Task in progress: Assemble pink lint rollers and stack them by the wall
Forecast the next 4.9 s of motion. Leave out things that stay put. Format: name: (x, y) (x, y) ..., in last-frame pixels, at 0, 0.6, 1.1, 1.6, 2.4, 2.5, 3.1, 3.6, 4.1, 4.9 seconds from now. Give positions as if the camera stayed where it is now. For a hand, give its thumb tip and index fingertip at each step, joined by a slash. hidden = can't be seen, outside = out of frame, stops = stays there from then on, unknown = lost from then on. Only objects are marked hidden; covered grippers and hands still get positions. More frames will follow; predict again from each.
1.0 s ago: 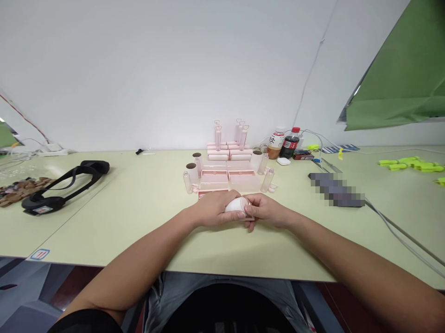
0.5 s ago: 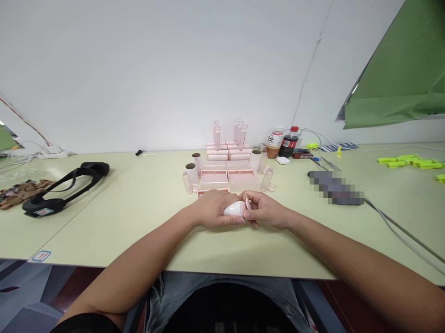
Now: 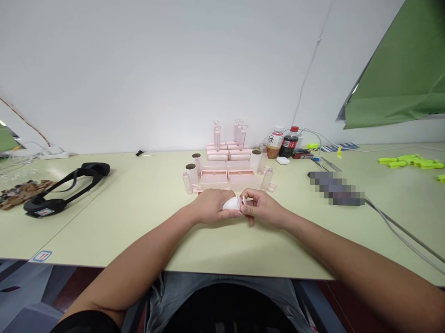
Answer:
pink lint roller head with white roll: (233, 204) (234, 202) (233, 202) (233, 201) (232, 196) (229, 191) (213, 184) (213, 185) (214, 185) (219, 192)
translucent pink roller handle: (267, 180) (267, 180) (267, 180) (267, 180) (267, 180) (267, 180) (262, 179) (260, 185) (264, 177) (240, 195)
left hand: (255, 214)/(244, 206) (254, 210)/(244, 201) (254, 210)/(243, 199) (254, 209)/(243, 198) (251, 204)/(246, 193) (250, 198)/(243, 186) (229, 173)/(227, 170) (230, 175)/(228, 172) (230, 175)/(228, 171) (238, 182)/(234, 176)
right hand: (252, 209)/(257, 205) (250, 209)/(249, 198) (250, 208)/(248, 197) (250, 207)/(246, 195) (261, 189)/(260, 186) (274, 175)/(276, 177) (275, 178)/(276, 176) (272, 188)/(273, 186) (274, 181)/(274, 180) (254, 202)/(249, 193)

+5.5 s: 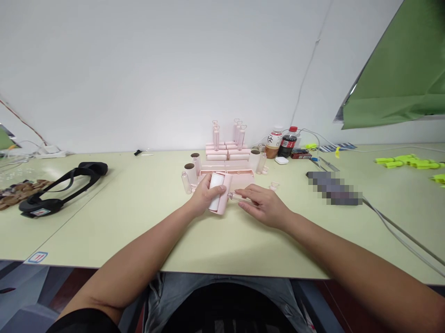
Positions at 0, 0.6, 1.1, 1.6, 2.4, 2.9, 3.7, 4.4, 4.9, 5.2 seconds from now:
pink lint roller head with white roll: (219, 193) (222, 197) (222, 195) (211, 186) (216, 190) (217, 191) (217, 192) (242, 161) (249, 176) (246, 173)
translucent pink roller handle: (238, 196) (243, 200) (246, 199) (239, 187) (245, 193) (243, 192) (244, 195) (272, 171) (280, 177) (279, 175)
pink heart-shaped handle cap: (273, 187) (273, 187) (273, 187) (269, 185) (268, 196) (270, 196) (271, 199) (302, 182) (313, 181) (313, 179)
translucent pink roller cover: (241, 181) (241, 181) (241, 181) (241, 181) (241, 181) (241, 181) (241, 181) (239, 185) (230, 173) (224, 165)
left hand: (239, 185)/(236, 176) (244, 189)/(238, 184) (245, 189)/(238, 182) (233, 180)/(227, 173) (238, 183)/(234, 175) (240, 184)/(234, 176) (241, 186)/(235, 178) (244, 185)/(244, 179) (268, 178)/(261, 171) (236, 166)/(226, 160)
right hand: (254, 202)/(246, 193) (257, 202)/(249, 191) (257, 198)/(251, 181) (282, 188)/(279, 189) (274, 183)/(262, 185) (280, 175)/(275, 190) (278, 177)/(283, 197) (321, 155)/(316, 177) (335, 161)/(328, 180) (330, 162)/(326, 181)

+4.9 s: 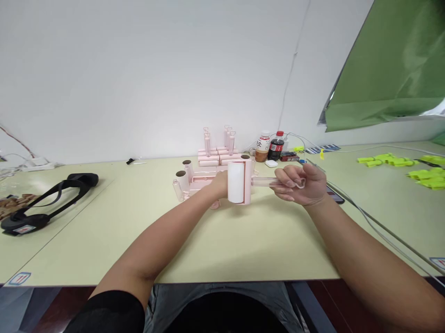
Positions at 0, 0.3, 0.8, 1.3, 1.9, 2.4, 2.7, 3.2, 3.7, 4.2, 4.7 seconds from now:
pink lint roller head with white roll: (239, 181) (236, 179) (232, 186) (229, 192) (224, 182) (213, 165) (206, 155) (178, 148) (182, 153) stops
translucent pink roller handle: (268, 182) (265, 180) (259, 187) (254, 192) (249, 186) (240, 178) (199, 123) (174, 132) (178, 141) stops
pink heart-shaped handle cap: (299, 184) (298, 183) (290, 187) (283, 192) (279, 191) (258, 181) (196, 96) (171, 120) (177, 132) stops
translucent pink roller cover: (219, 180) (211, 173) (214, 187) (220, 192) (218, 182) (211, 168) (207, 159) (179, 151) (182, 156) stops
left hand: (259, 183)/(252, 176) (227, 172)/(217, 167) (229, 189)/(220, 179) (238, 198)/(226, 185) (228, 186)/(220, 172) (250, 177)/(248, 176) (222, 138)/(218, 124) (188, 139)/(186, 137) (190, 148)/(187, 143) (192, 143)/(182, 138) (202, 151)/(199, 152)
right hand: (317, 164)/(313, 182) (313, 165)/(312, 183) (304, 170)/(304, 187) (295, 176)/(296, 192) (293, 174)/(289, 188) (290, 175)/(266, 176) (277, 164)/(264, 140) (261, 183)/(258, 184) (255, 192)/(253, 194) (251, 195)/(252, 198) (248, 197)/(249, 199)

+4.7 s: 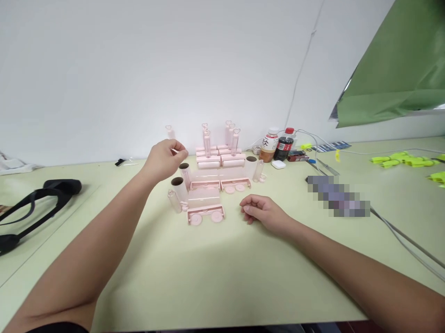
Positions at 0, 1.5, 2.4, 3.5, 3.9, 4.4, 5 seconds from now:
white adhesive roll with cardboard core: (179, 190) (265, 193) (242, 216) (241, 217) stops
round pink end cap: (217, 216) hidden (217, 207) (217, 223) (217, 229) (218, 221) (219, 212)
left hand: (199, 153)/(196, 154) (238, 225)/(231, 223) (236, 204)/(233, 198) (241, 226)/(232, 235) (230, 236)/(231, 232) (233, 224)/(231, 231) (235, 201)/(240, 199)
right hand: (254, 207)/(254, 207) (275, 180)/(272, 178) (249, 217)/(248, 210) (244, 217)/(246, 210) (244, 219)/(247, 212) (245, 218)/(247, 211) (243, 224)/(244, 215)

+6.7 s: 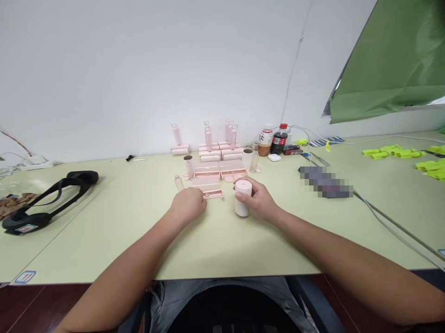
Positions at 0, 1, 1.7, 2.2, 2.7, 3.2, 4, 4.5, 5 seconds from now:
white adhesive roll with cardboard core: (243, 199) (244, 196) (239, 186) (241, 185) (237, 188) (239, 187) (237, 187) (237, 189) (244, 177)
left hand: (215, 200)/(212, 207) (225, 179)/(229, 176) (235, 190)/(224, 185) (234, 187)/(231, 185) (236, 188)/(232, 186) (236, 186)/(233, 186) (236, 186)/(232, 186) (235, 185)/(231, 185) (228, 185)/(216, 167)
right hand: (247, 192)/(248, 187) (251, 183)/(254, 185) (257, 178)/(259, 178) (262, 174)/(261, 176) (258, 178)/(257, 179) (258, 177)/(255, 179) (257, 177)/(252, 179) (255, 179)/(250, 183) (267, 171)/(259, 175)

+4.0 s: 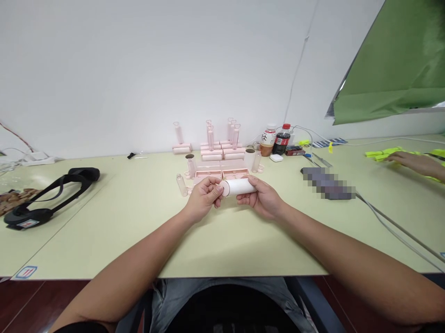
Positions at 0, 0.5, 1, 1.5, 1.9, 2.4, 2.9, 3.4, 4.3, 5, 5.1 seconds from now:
white adhesive roll with cardboard core: (239, 187) (239, 188) (246, 176) (245, 178) (242, 180) (241, 180) (235, 187) (236, 190) (231, 190) (243, 183) (242, 181)
round pink end cap: (224, 189) (222, 188) (213, 190) hidden hidden hidden (220, 189) (220, 193) (217, 193) hidden hidden
left hand: (238, 186)/(234, 185) (237, 185)/(233, 185) (230, 185)/(218, 166) (228, 259)/(217, 232) (211, 240)/(211, 241) (222, 220)/(227, 221) (235, 187)/(230, 184) (234, 191)/(229, 189) (237, 196)/(233, 179) (259, 210)/(243, 171) (255, 206)/(239, 169)
right hand: (259, 177)/(254, 179) (257, 178)/(252, 183) (269, 171)/(261, 175) (268, 171)/(260, 174) (265, 173)/(258, 177) (264, 173)/(258, 177) (257, 177)/(256, 184) (257, 178)/(254, 186) (255, 181)/(250, 184) (260, 176)/(254, 178) (260, 177)/(254, 177)

